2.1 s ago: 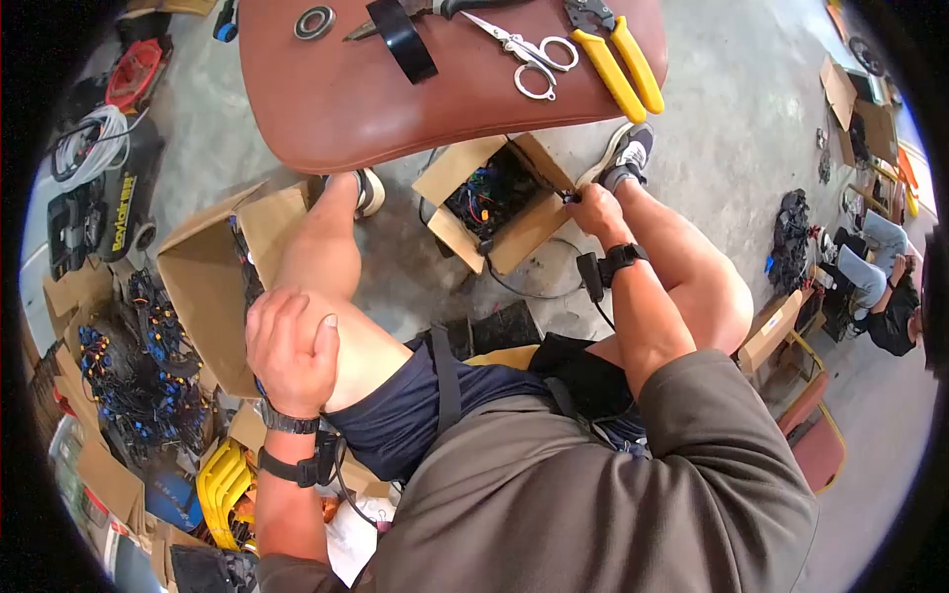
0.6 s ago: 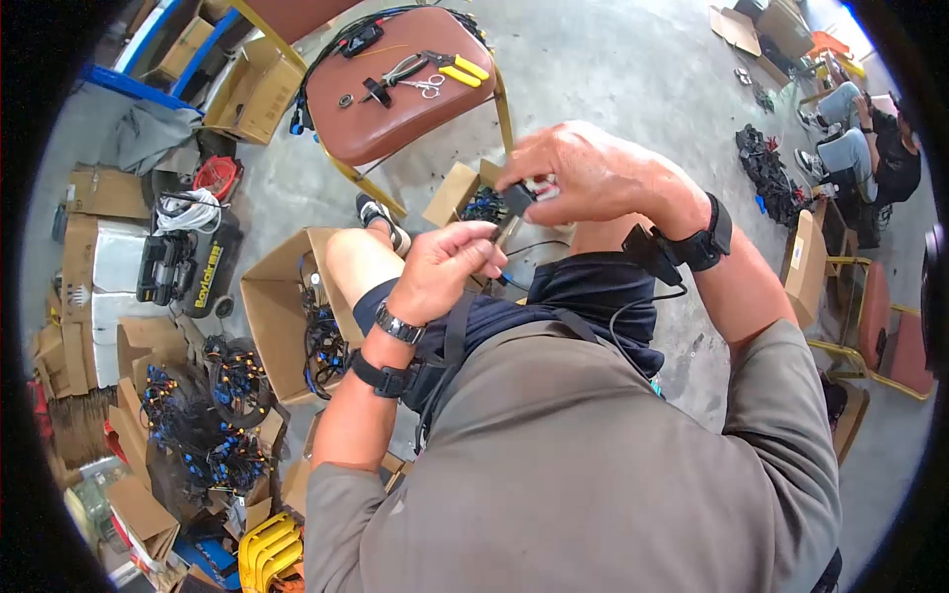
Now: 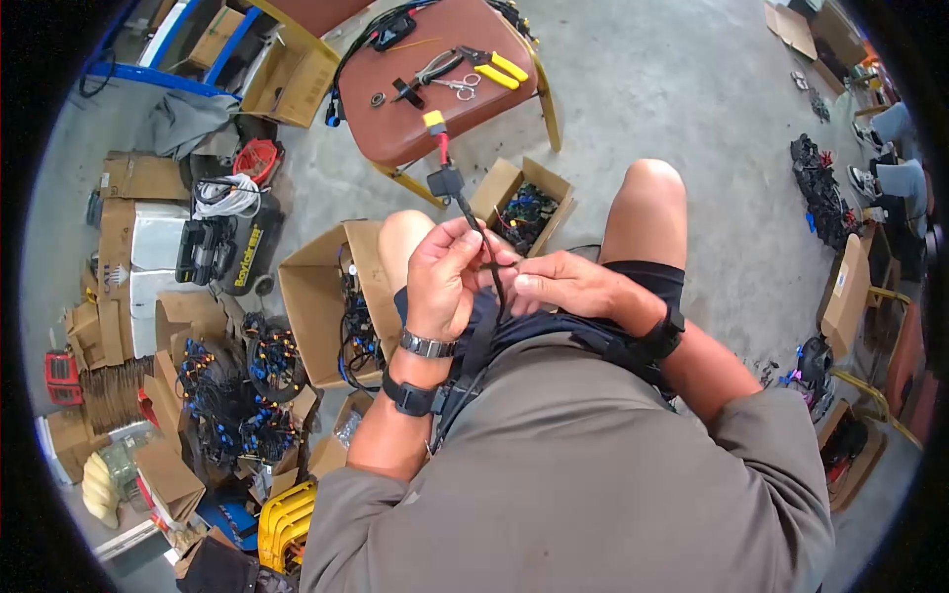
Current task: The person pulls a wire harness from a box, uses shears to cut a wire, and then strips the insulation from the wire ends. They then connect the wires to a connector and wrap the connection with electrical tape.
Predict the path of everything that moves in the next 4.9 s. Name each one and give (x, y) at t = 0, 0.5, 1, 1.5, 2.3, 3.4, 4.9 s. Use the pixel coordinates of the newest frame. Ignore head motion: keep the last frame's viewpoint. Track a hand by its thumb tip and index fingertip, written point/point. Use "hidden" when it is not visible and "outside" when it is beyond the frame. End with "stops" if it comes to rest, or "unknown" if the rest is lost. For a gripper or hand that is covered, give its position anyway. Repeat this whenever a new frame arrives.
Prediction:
black wire harness with yellow connector: (470, 219) (455, 213) (453, 227) (452, 227) (456, 228) (514, 237) (433, 203)
left hand: (470, 232)/(482, 227) (464, 226)/(467, 215) (458, 232)/(456, 220) (464, 235)/(458, 222) (461, 236)/(459, 217) (511, 256)/(515, 263) (443, 217)/(455, 212)
right hand: (516, 279)/(510, 301) (509, 282)/(525, 285) (509, 289)/(523, 291) (508, 289)/(523, 286) (510, 280)/(525, 278) (523, 245)/(512, 225) (472, 87)/(466, 82)

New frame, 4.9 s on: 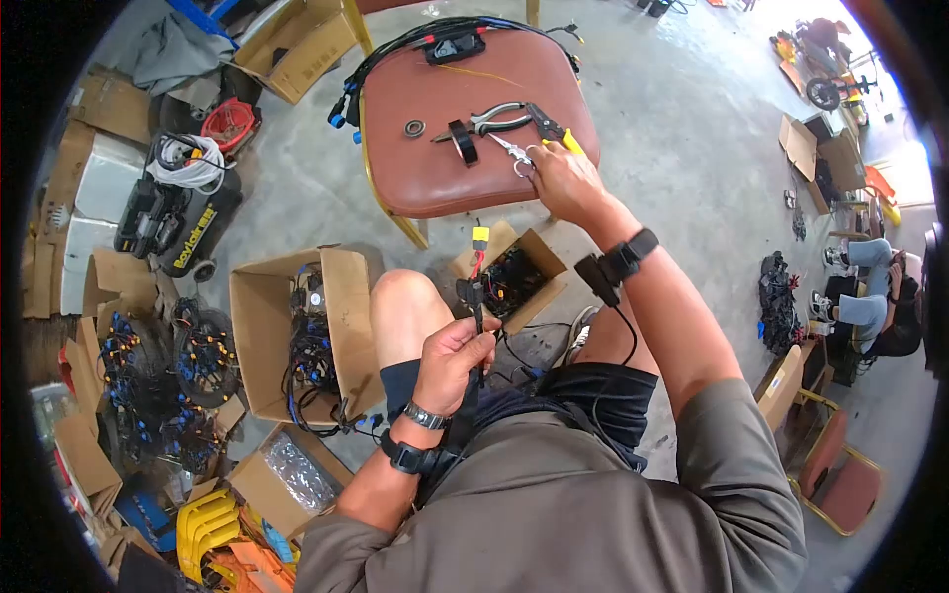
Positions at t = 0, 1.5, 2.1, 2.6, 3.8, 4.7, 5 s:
black wire harness with yellow connector: (477, 310) (568, 358) (567, 353) (560, 348) stops
small silver scissors: (517, 154) (603, 389) (601, 379) (591, 371) (580, 378) (596, 379) (593, 379)
left hand: (490, 333)/(498, 326) (552, 384)/(566, 354) (554, 379)/(569, 348) (548, 374)/(564, 348) (541, 381)/(561, 347) (552, 377)/(558, 349) (547, 379)/(550, 354)
right hand: (542, 171)/(535, 159) (603, 391)/(611, 371) (604, 379)/(608, 355) (601, 372)/(599, 354) (576, 385)/(588, 363) (596, 383)/(603, 360) (597, 378)/(601, 358)

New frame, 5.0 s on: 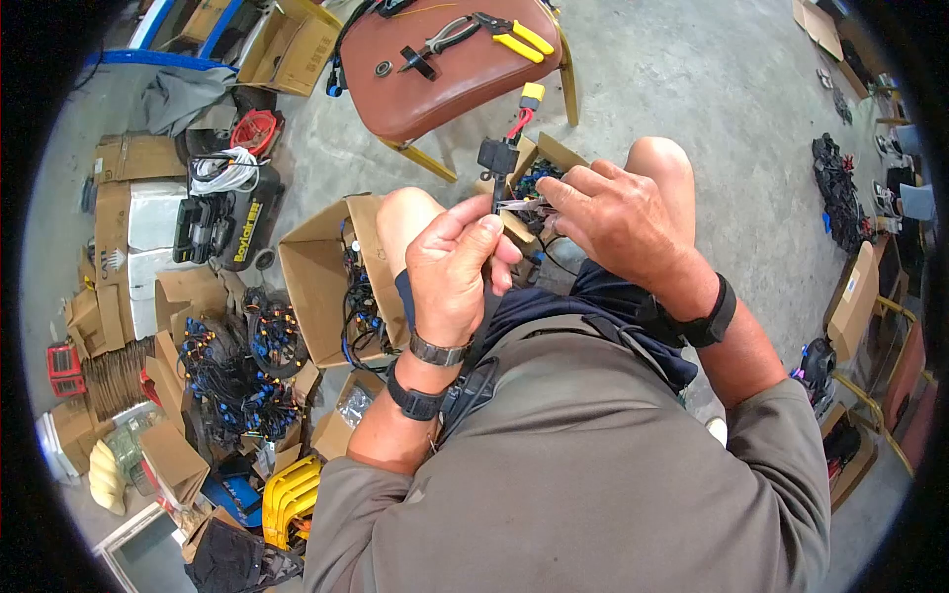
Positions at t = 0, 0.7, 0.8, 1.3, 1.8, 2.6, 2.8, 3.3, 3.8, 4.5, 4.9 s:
black wire harness with yellow connector: (498, 188) (501, 191) (499, 190) (456, 187) (444, 204) (408, 234) (397, 233) (400, 203) (389, 196) (398, 201) (405, 202)
small silver scissors: (534, 206) (538, 213) (536, 217) (543, 211) (524, 217) (521, 251) (523, 187) (484, 59) (472, 55) (462, 60) (466, 59)
left hand: (490, 220)/(497, 199) (494, 221)/(498, 205) (491, 219)/(497, 202) (460, 201)/(471, 186) (416, 202)/(436, 188) (363, 221)/(381, 215) (370, 219)/(387, 213) (393, 211)/(415, 207) (383, 203)/(404, 199) (390, 197)/(406, 192) (383, 197)/(389, 185)
right hand: (562, 219)/(554, 191) (569, 223)/(572, 212) (557, 239)/(564, 221) (534, 242)/(522, 210) (518, 246)/(505, 233) (530, 271)/(524, 253) (529, 213)/(528, 193) (488, 71)/(491, 57) (485, 58)/(479, 47) (469, 55)/(478, 50) (435, 206)/(438, 222)

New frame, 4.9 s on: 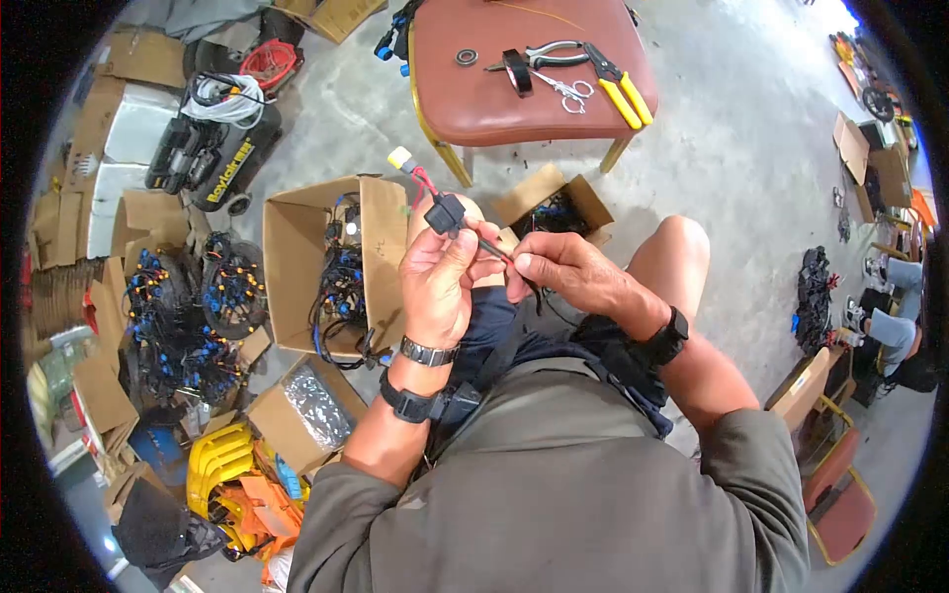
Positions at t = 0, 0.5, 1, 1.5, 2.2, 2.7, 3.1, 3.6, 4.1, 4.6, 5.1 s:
black wire harness with yellow connector: (486, 246) (520, 296) (529, 338) (548, 345) (556, 329) (563, 335) (553, 317) (550, 317) (558, 316) (544, 309) (543, 311)
left hand: (466, 233)/(473, 219) (477, 315)/(478, 308) (500, 300)/(503, 290) (527, 306)/(534, 292) (541, 323)/(536, 293) (554, 325)/(557, 303) (548, 295)/(534, 277) (549, 326)/(543, 303) (563, 327)/(548, 265) (534, 309)/(534, 267) (515, 286)/(531, 250)
right hand: (520, 263)/(511, 276) (567, 329)/(554, 325) (572, 361)/(572, 352) (589, 350)/(572, 348) (586, 346)/(578, 351) (579, 347)/(576, 355) (573, 331)/(579, 324) (581, 335)/(569, 337) (580, 338)/(563, 346) (576, 341)/(550, 349) (559, 351)/(546, 363)

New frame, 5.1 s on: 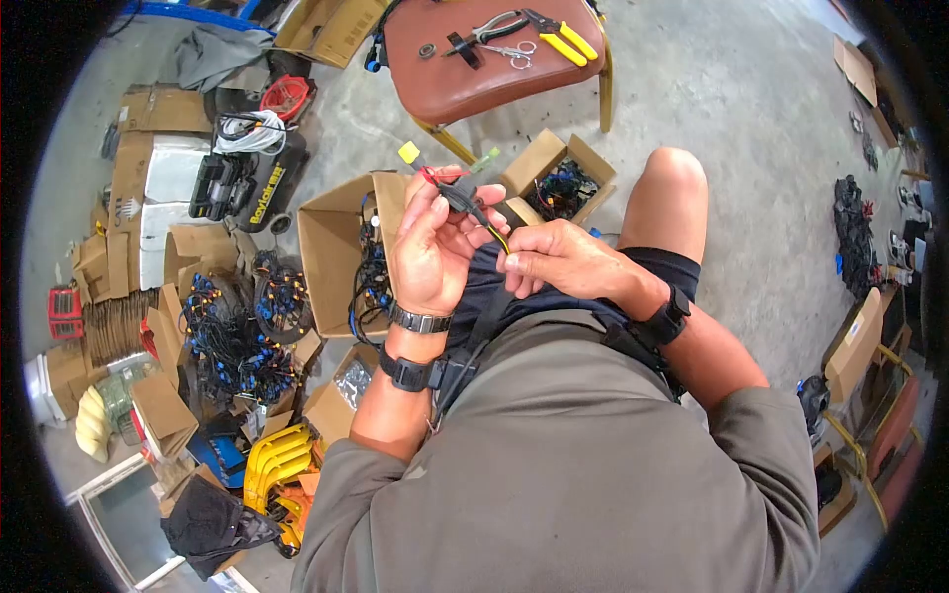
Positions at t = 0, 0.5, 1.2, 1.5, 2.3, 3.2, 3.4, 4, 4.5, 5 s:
black wire harness with yellow connector: (480, 219) (458, 222) (425, 264) (429, 259) (448, 209) (499, 182) (501, 206) (525, 211) (541, 229) (560, 234)
left hand: (438, 195)/(455, 168) (400, 190)/(414, 168) (336, 208)/(356, 214) (344, 211)/(364, 220) (306, 200)/(333, 210) (279, 253)/(303, 257) (299, 243)/(322, 243) (337, 220)/(353, 217) (362, 223)/(372, 240) (381, 216)/(387, 225)
right hand: (509, 259)/(507, 278) (506, 261)/(511, 275) (496, 285)/(517, 289) (500, 285)/(513, 285) (549, 214)/(557, 206) (700, 150)/(709, 148) (710, 196)/(721, 190) (736, 211)/(735, 184) (753, 213)/(752, 203) (738, 216)/(738, 211)

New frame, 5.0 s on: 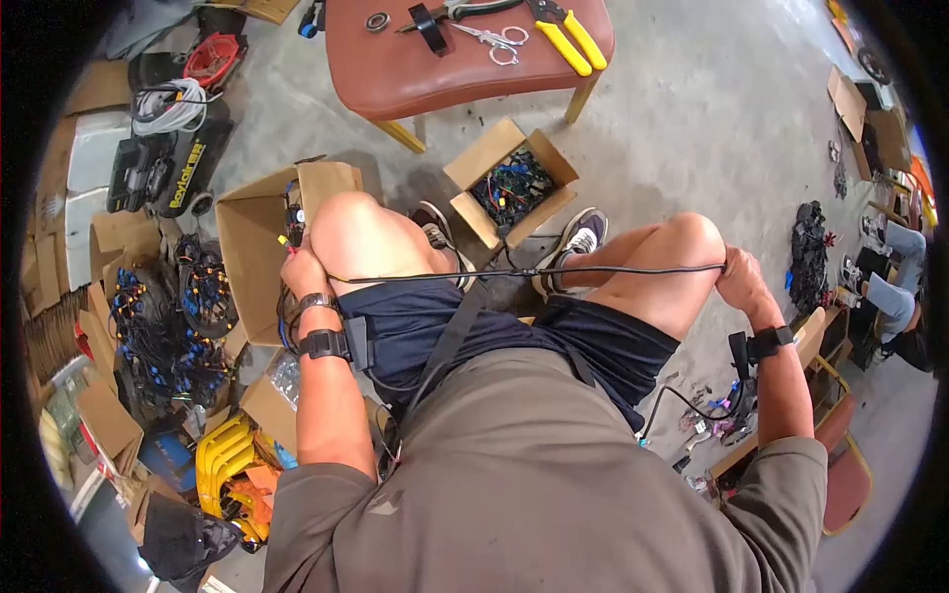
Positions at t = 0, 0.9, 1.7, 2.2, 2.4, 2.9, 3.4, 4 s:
black wire harness with yellow connector: (520, 273) (520, 276) (518, 273) (513, 261) (515, 259) (518, 256) (521, 255) (468, 263)
left hand: (308, 229)/(315, 238) (303, 247)/(310, 255) (302, 240)/(310, 252) (275, 237)/(279, 262) (291, 238)/(297, 250) (300, 226)/(306, 234) (303, 225)/(312, 237) (280, 234)/(294, 249)
right hand: (714, 266)/(714, 259) (708, 253)/(705, 234) (712, 259)/(716, 253) (733, 254)/(725, 243) (725, 258)/(717, 249) (714, 243)/(714, 237) (710, 238)/(712, 233) (733, 274)/(736, 262)

